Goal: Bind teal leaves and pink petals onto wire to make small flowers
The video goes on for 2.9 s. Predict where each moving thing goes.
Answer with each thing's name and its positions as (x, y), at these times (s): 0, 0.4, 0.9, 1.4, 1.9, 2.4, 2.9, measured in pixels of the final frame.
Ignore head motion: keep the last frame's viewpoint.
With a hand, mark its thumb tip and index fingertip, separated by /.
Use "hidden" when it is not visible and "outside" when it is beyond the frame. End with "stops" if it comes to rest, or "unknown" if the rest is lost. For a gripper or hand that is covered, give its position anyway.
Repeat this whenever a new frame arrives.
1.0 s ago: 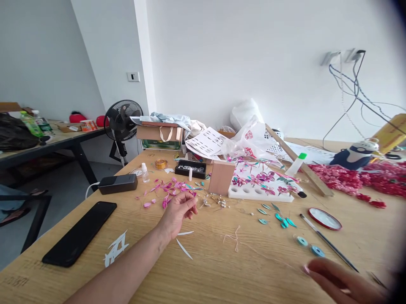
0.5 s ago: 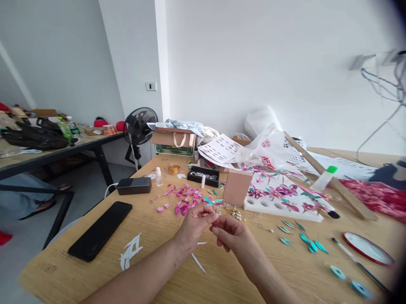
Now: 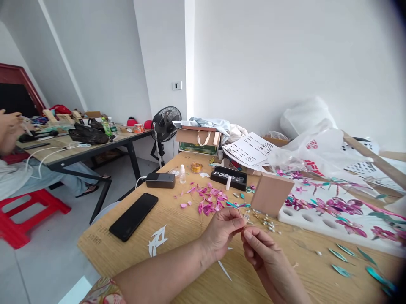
wire flower sprig with teal leaves and pink petals: (239, 210) (237, 209) (239, 211) (243, 212) (264, 230) (267, 229) (272, 230)
left hand: (248, 222)/(240, 224) (245, 218)/(238, 221) (248, 221)/(241, 224) (251, 221)/(246, 227) (264, 238)/(258, 244) (261, 240)/(252, 244) (258, 240)/(250, 244)
right hand: (245, 232)/(245, 239) (248, 234)/(247, 241) (244, 234)/(243, 240) (252, 231)/(251, 233) (257, 231)/(257, 235) (255, 231)/(260, 240) (257, 232)/(261, 241)

